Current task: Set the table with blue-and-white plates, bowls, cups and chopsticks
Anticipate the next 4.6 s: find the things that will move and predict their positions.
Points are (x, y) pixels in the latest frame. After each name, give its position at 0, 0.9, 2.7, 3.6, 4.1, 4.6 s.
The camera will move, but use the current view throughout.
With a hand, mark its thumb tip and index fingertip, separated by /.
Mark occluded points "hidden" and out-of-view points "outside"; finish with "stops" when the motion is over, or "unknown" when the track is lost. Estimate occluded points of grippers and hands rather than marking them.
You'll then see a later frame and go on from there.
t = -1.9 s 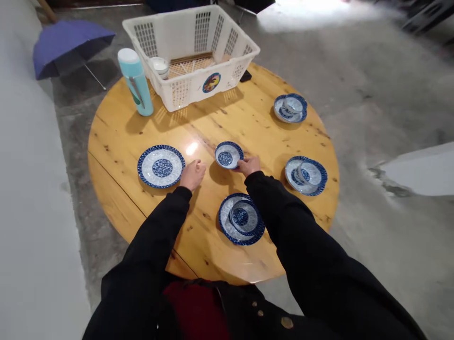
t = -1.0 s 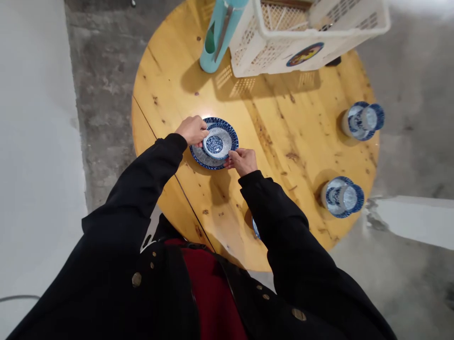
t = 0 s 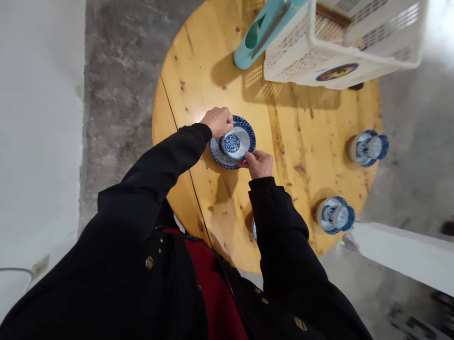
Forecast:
blue-and-white patterned bowl: (235, 143) (250, 134) stops
left hand: (229, 128)/(230, 129) (265, 249)/(266, 246) (401, 283)/(390, 278) (452, 209)/(442, 206) outside/(446, 160) outside
right hand: (245, 154)/(247, 157) (251, 260)/(242, 251) (393, 298)/(367, 286) unknown

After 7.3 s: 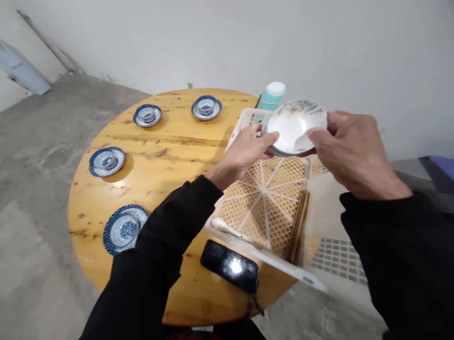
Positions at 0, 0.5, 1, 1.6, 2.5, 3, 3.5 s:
small white saucer: (297, 127) (112, 339) (114, 328) (132, 252) (157, 159) (163, 156) (164, 155)
left hand: (277, 131)/(278, 133) outside/(115, 330) outside/(116, 317) (109, 255)/(127, 250) (150, 159)/(156, 158) (155, 156)/(163, 154) (154, 150)/(159, 150)
right hand: (312, 133)/(309, 139) (131, 337)/(135, 319) (132, 328)/(134, 309) (145, 256)/(146, 247) unknown

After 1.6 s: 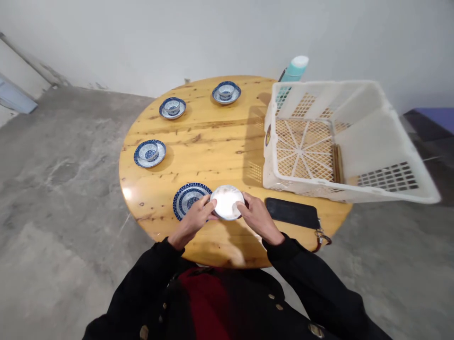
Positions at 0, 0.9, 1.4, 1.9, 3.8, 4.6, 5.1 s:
small white saucer: (227, 201) (198, 138) (200, 136) (200, 135) (234, 233) (233, 223) (231, 223)
left hand: (221, 198)/(221, 201) (192, 140)/(196, 139) (194, 138)/(199, 136) (193, 133)/(195, 133) (220, 238)/(228, 228) (220, 235)/(226, 231) (200, 243)/(205, 242)

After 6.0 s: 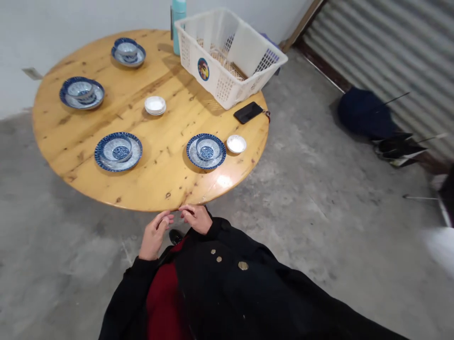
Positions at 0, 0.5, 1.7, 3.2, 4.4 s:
small white saucer: (155, 104) (155, 104) (163, 108) (160, 161) (160, 162)
left hand: (170, 216)/(172, 213) (137, 205)/(143, 203) (136, 107)/(140, 105) (152, 137)/(158, 143) (150, 133)/(157, 136)
right hand: (183, 212)/(177, 213) (157, 190)/(151, 191) (170, 114)/(172, 118) (166, 166)/(172, 169) (167, 167)/(170, 169)

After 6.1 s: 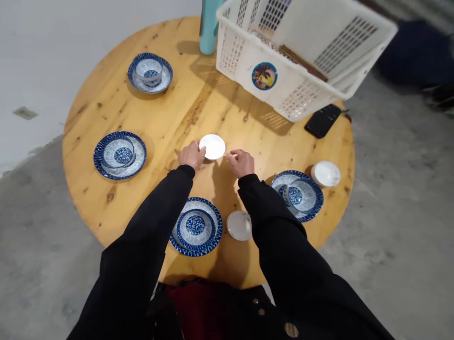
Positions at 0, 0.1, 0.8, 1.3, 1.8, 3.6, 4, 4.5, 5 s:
small white saucer: (212, 146) (212, 148) (214, 140) (149, 193) (148, 196) (148, 192) stops
left hand: (203, 148)/(199, 150) (202, 150)/(199, 149) (197, 150)/(198, 138) (141, 202)/(143, 198) (139, 207)/(141, 200) (129, 216)/(135, 210) (130, 225)/(137, 220) (129, 270)/(136, 261) (107, 308)/(118, 291)
right hand: (227, 154)/(228, 156) (220, 151)/(223, 153) (221, 149)/(222, 143) (163, 190)/(161, 189) (162, 194)/(160, 193) (230, 168)/(231, 173) (239, 254)/(244, 248) (205, 297)/(206, 281) (189, 319)/(192, 297)

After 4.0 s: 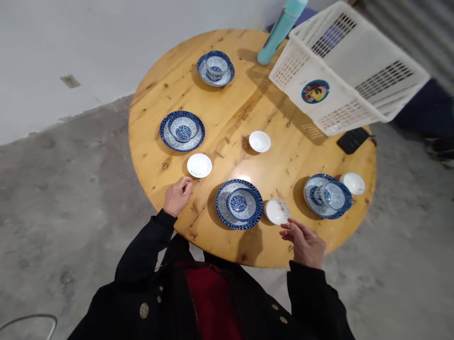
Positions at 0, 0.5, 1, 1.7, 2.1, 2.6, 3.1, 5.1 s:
small white saucer: (260, 142) (260, 142) (260, 142) (260, 142) (260, 142) (260, 142) (248, 137) (199, 107)
left hand: (190, 185)/(193, 184) (191, 220)/(193, 216) (178, 244)/(180, 236) (73, 204)/(84, 201) (107, 152)/(118, 153) (134, 111)/(138, 118) (158, 101)/(161, 107) (184, 91)/(190, 91)
right hand: (289, 223)/(289, 222) (253, 256)/(246, 248) (240, 270)/(234, 259) (143, 232)/(151, 227) (212, 173)/(216, 174) unknown

